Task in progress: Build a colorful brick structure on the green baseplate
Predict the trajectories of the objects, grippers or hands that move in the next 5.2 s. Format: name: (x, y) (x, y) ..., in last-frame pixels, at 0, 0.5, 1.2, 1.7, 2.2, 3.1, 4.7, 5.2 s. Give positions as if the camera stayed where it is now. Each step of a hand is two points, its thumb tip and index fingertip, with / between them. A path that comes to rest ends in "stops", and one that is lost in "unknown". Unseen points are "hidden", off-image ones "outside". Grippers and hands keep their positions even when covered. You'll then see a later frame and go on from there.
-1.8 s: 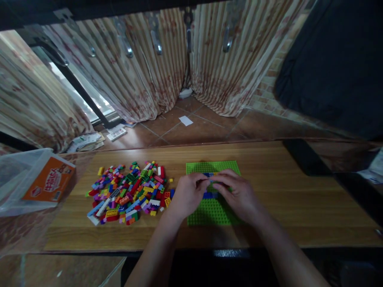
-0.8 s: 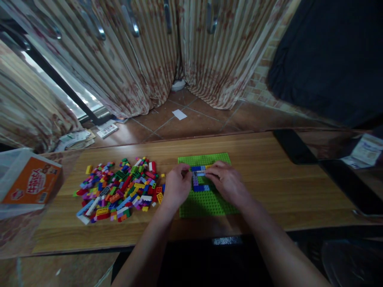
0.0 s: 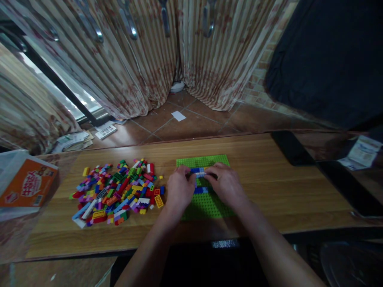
left hand: (193, 175)/(191, 173) (193, 174)/(191, 173) (193, 174)/(191, 173) (194, 175)/(191, 173) (193, 177)/(193, 174) (182, 172)/(189, 173) (80, 181)/(99, 177) (73, 181)/(92, 179)
right hand: (206, 175)/(204, 175) (211, 173)/(210, 174) (211, 173)/(210, 174) (211, 174)/(211, 170) (209, 172)/(211, 172) (200, 177)/(203, 176) unknown

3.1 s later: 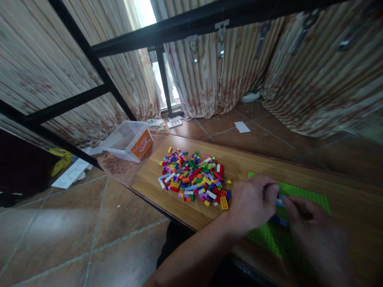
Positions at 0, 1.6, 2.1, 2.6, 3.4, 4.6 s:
left hand: (276, 187)/(280, 192) (203, 155)/(213, 158) (198, 153)/(207, 157) (203, 155)/(209, 158) (272, 197)/(273, 202) (279, 208)/(277, 217)

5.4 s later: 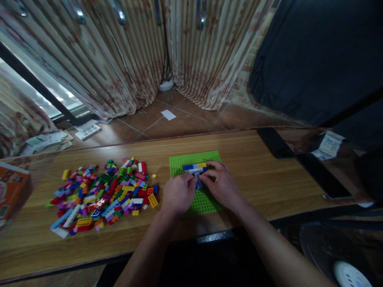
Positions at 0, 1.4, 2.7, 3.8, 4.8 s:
left hand: (194, 179)/(195, 186) (195, 179)/(196, 185) (111, 154)/(124, 157) (64, 171)/(73, 172) (14, 184)/(25, 182)
right hand: (201, 175)/(200, 179) (202, 175)/(205, 174) (200, 170)/(199, 171) (150, 203)/(150, 191) (152, 193)/(150, 188)

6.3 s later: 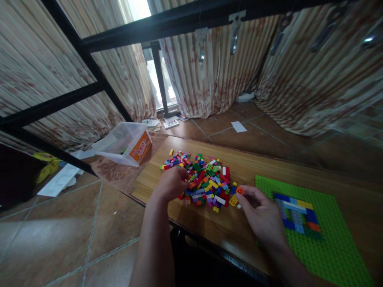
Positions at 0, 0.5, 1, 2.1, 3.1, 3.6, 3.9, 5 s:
small orange square brick: (240, 191) (241, 190) (248, 201) (351, 210) (347, 208) (345, 209) (343, 209) (342, 212)
right hand: (238, 194)/(239, 190) (241, 195)/(239, 190) (253, 206)/(247, 204) (370, 210)/(359, 206) (362, 208)/(353, 205) (362, 209)/(353, 205) (358, 209)/(349, 205) (363, 212)/(347, 207)

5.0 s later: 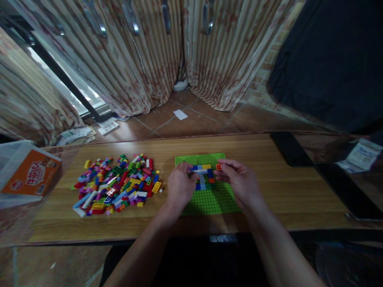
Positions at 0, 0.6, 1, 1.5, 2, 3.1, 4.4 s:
small orange square brick: (218, 167) (195, 179) (165, 200) (153, 195) (155, 195) hidden hidden
left hand: (195, 175)/(193, 169) (186, 170)/(190, 170) (129, 159)/(133, 159) (108, 165)/(113, 166) (104, 174)/(113, 173) (99, 175)/(107, 176) (99, 170)/(103, 169)
right hand: (220, 163)/(218, 162) (193, 177)/(193, 174) (164, 200)/(160, 200) (151, 189)/(148, 188) (155, 183)/(154, 178) (147, 186)/(143, 183) (138, 206)/(135, 203)

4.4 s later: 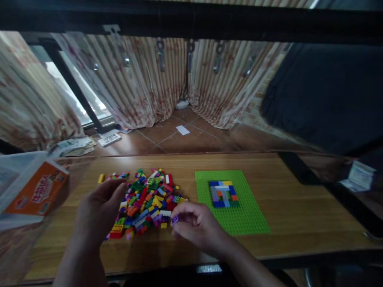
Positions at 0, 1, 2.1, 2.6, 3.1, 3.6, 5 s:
small purple brick: (175, 219) (243, 186) (229, 191) (229, 192) hidden hidden hidden
left hand: (131, 185)/(130, 184) (212, 198)/(212, 198) (224, 201)/(229, 192) (228, 204)/(229, 195) (228, 207)/(229, 197) stops
right hand: (174, 226)/(170, 222) (243, 190)/(240, 185) (233, 193)/(228, 192) (232, 193)/(227, 193) (232, 192)/(227, 195) (231, 194)/(227, 197) (233, 191)/(228, 196)

